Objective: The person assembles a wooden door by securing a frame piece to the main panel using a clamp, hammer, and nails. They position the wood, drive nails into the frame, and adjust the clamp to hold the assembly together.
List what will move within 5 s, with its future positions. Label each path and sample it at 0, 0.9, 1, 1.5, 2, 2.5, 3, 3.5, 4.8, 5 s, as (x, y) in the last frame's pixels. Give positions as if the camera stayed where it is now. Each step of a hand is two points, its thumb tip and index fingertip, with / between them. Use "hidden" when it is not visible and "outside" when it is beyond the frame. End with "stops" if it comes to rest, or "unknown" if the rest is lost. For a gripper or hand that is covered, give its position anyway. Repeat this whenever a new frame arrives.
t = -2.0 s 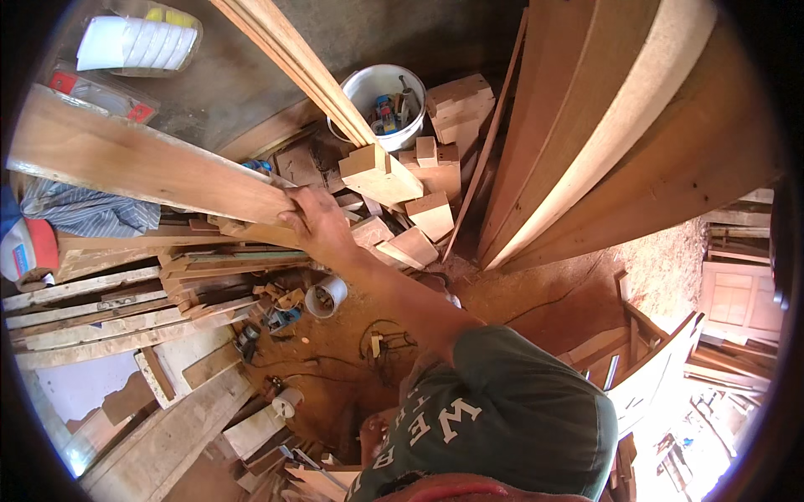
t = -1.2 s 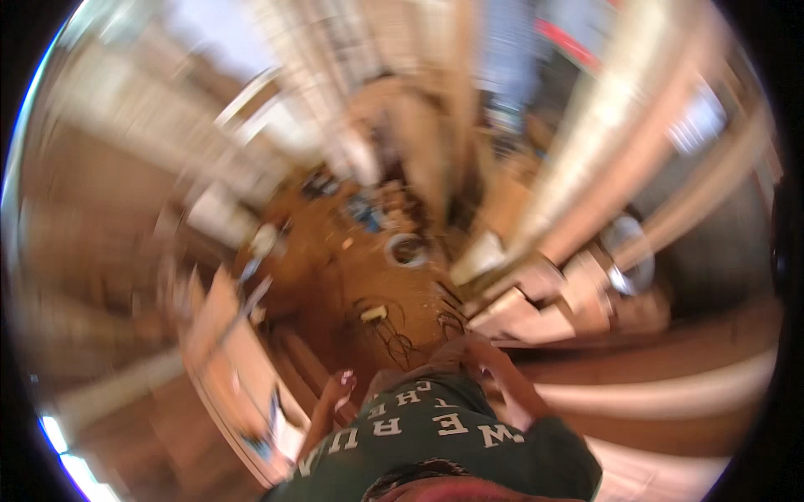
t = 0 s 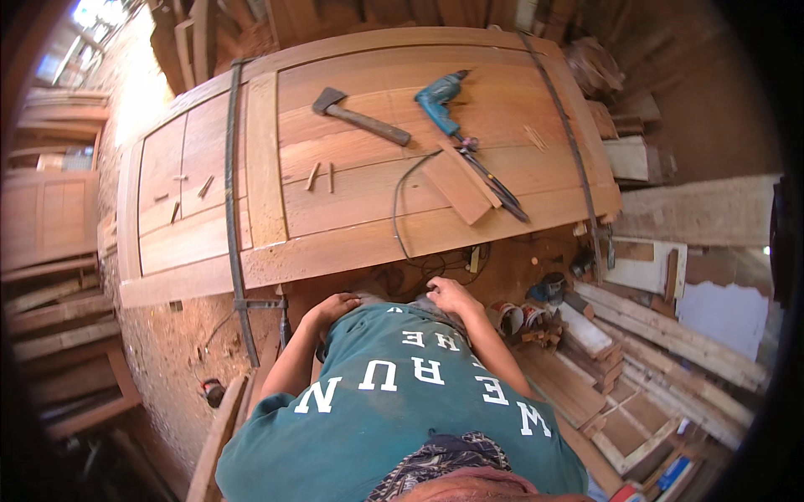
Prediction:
short wooden offcut boards: (461, 183) (461, 183) (461, 183) (461, 183) (445, 178) (433, 225) (497, 301) (491, 451) hidden hidden
left hand: (359, 302)/(359, 299) (371, 310)/(365, 306) (375, 306)/(367, 302) (360, 306)/(352, 298) (361, 307)/(353, 298) (436, 235)/(442, 233) (487, 307)/(493, 298) (494, 390)/(498, 374) (393, 307)/(389, 293) (370, 290)/(368, 276)
right hand: (429, 294)/(431, 284) (494, 251)/(493, 247) (506, 241)/(510, 229) (485, 208)/(494, 195) (439, 202)/(459, 169) (428, 260)/(457, 222) (487, 299)/(507, 290) (488, 449)/(497, 454) (505, 337)/(509, 332) (480, 271)/(486, 262)

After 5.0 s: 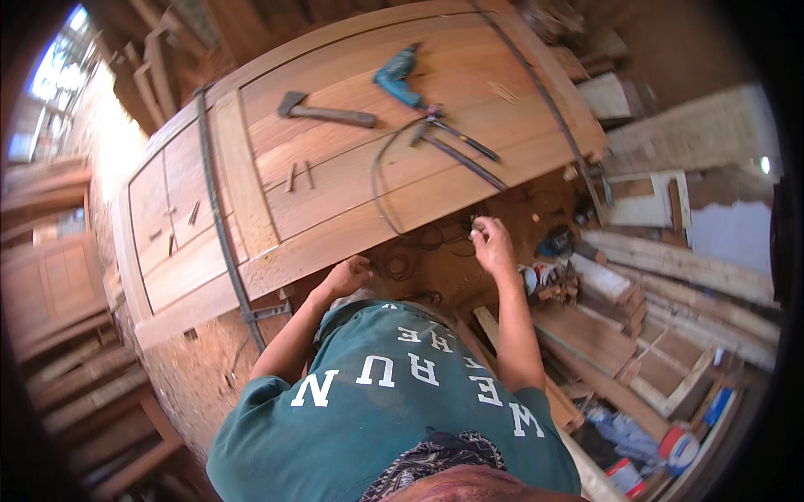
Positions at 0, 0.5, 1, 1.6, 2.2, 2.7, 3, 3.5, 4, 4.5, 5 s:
hammer with dark handle: (459, 156) (448, 151) (502, 151) (335, 141) (263, 237) (279, 235) (255, 234) (297, 225) (280, 239) (263, 246) (285, 233)
small wooden peg: (291, 177) (291, 175) (264, 239) (257, 263) (259, 260) stops
left hand: (370, 275)/(367, 263) (296, 188)/(287, 183) (264, 239)/(260, 236) (263, 260)/(260, 259) (267, 258)/(262, 254) (283, 306)/(272, 309) (313, 323)/(305, 332) (313, 322)/(305, 329) (311, 319)/(303, 325) (319, 321)/(310, 328) (315, 323)/(307, 330)
right hand: (475, 233)/(479, 222) (474, 175)/(479, 162) (523, 181)/(522, 178) (372, 165)/(369, 158) (291, 234)/(277, 225) (292, 244)/(284, 235) (281, 239)/(275, 229) (295, 245)/(290, 233) (302, 232)/(305, 225) (288, 244)/(292, 234) (294, 244)/(292, 235)

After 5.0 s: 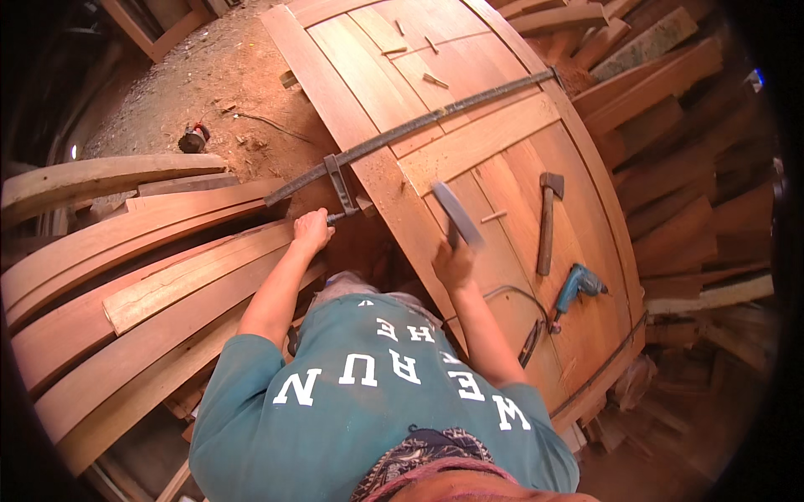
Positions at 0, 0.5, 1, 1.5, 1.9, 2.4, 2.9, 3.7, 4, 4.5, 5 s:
hammer with dark handle: (455, 226) (449, 201) (516, 244) (533, 243) (501, 214) (500, 197) (544, 198) (578, 197) (588, 141) (611, 130) (570, 125)
small wooden peg: (494, 216) (494, 216) (494, 216) (494, 216) (494, 216) (450, 193) (518, 125) (554, 97) (559, 101) (565, 103) (565, 103)
left hand: (331, 233)/(321, 224) (331, 227)/(323, 216) (411, 241)/(411, 243) (386, 226)/(382, 224) (385, 238)/(381, 241) (456, 203)/(453, 199) (524, 134)/(521, 134) (553, 103)/(554, 102) (551, 103)/(557, 102) (529, 127)/(533, 107) (528, 135)/(529, 115)
right hand: (440, 233)/(450, 229) (448, 225)/(455, 229) (502, 257)/(506, 265) (517, 258)/(521, 265) (486, 231)/(496, 239) (481, 211)/(482, 216) (523, 202)/(525, 206) (561, 198)/(561, 203) (584, 152)/(586, 153) (588, 125)/(595, 125) (571, 136)/(574, 139)

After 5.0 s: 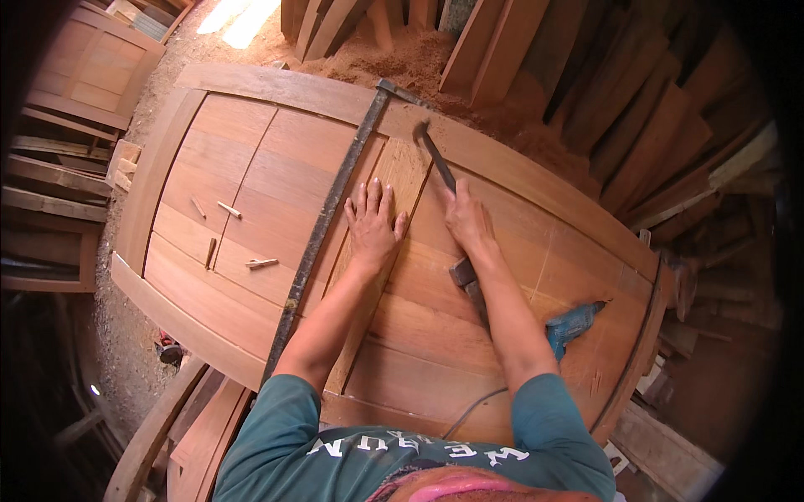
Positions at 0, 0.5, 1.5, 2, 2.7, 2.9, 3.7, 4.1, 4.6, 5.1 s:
hammer with dark handle: (442, 167) (440, 150) (441, 165) (436, 168) (547, 444) (544, 467) outside (579, 483) (592, 476) (609, 461)
small wooden peg: hidden hidden hidden hidden hidden hidden (593, 367) (601, 411) (612, 411) (612, 416)
left hand: (401, 213)/(386, 185) (399, 213)/(384, 185) (402, 209)/(388, 182) (401, 213)/(385, 184) (446, 254)/(449, 234) (540, 362)/(550, 354) (585, 373)/(589, 369) (601, 417)/(602, 411) (610, 415)/(610, 412) (609, 416)/(609, 415)
right hand: (452, 185)/(460, 181) (451, 181)/(462, 179) (449, 189)/(460, 189) (443, 187)/(453, 189) (529, 456)/(522, 461) (528, 476)/(519, 478) outside (569, 488)/(561, 490) (584, 481)/(578, 483) (598, 471)/(595, 470)

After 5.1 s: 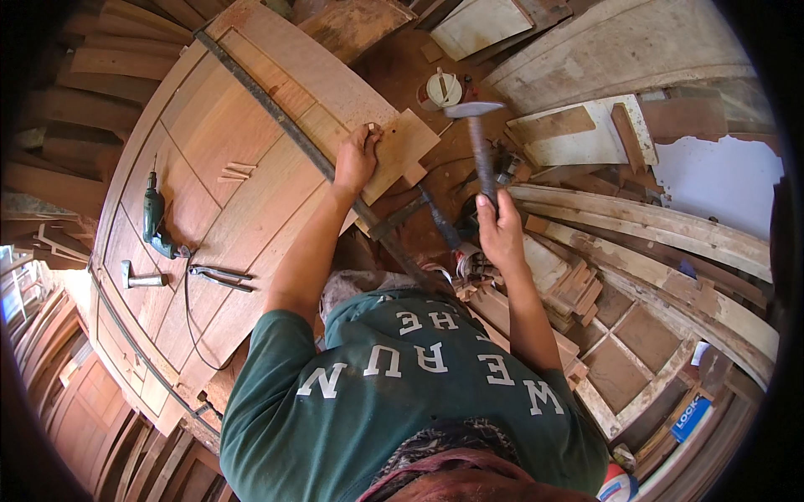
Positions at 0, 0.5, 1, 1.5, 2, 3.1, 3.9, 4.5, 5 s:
hammer with dark handle: (485, 166) (426, 136) (499, 123) (534, 224) (419, 162) (420, 162) (407, 148) (407, 161) (397, 142)
left hand: (374, 135)/(378, 133) (375, 139)/(372, 126) (329, 262)/(304, 228) (318, 257)/(302, 223) (324, 254)/(305, 221) (309, 249)/(307, 218) (306, 254)/(302, 222) stops
right hand: (480, 200)/(487, 201) (446, 175)/(451, 164) (459, 175)/(473, 168) (451, 192)/(463, 184) (435, 184)/(449, 184) (438, 182)/(450, 178) (427, 172)/(440, 167) (431, 174)/(441, 168) (424, 170)/(432, 160)

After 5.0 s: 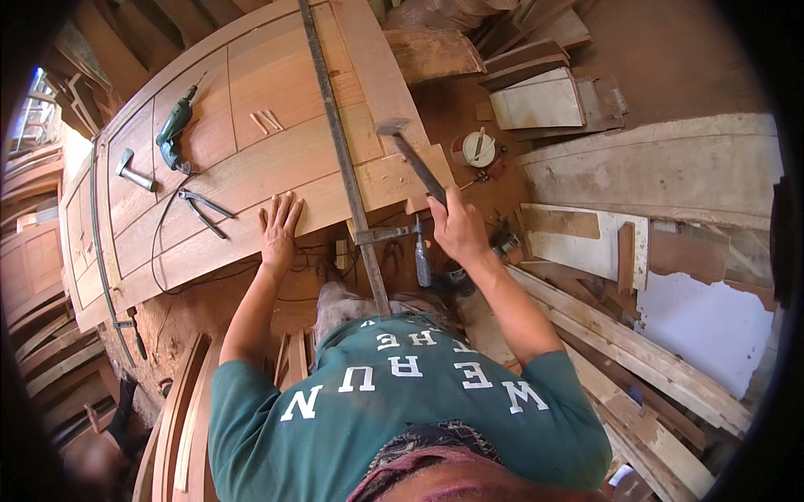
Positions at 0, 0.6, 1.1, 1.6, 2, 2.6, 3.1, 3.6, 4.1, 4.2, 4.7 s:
hammer with dark handle: (420, 168) (452, 187) (434, 211) (446, 197) (454, 185) (467, 169) (461, 175) (419, 180) (409, 164) (437, 192) (429, 181)
left hand: (288, 229)/(299, 199) (287, 228)/(300, 200) (310, 204)/(303, 184) (312, 201)/(306, 181) (312, 202)/(306, 181) (314, 205)/(305, 184) (318, 195)/(306, 172) unknown
right hand: (432, 203)/(443, 198) (458, 212)/(465, 214) (431, 177)/(416, 173) (426, 163)/(412, 160) (426, 164)/(412, 161) (457, 181)/(453, 182) (471, 201)/(474, 192) (435, 206)/(447, 205) (428, 195)/(438, 188) (438, 207)/(447, 198) (442, 205)/(455, 205)

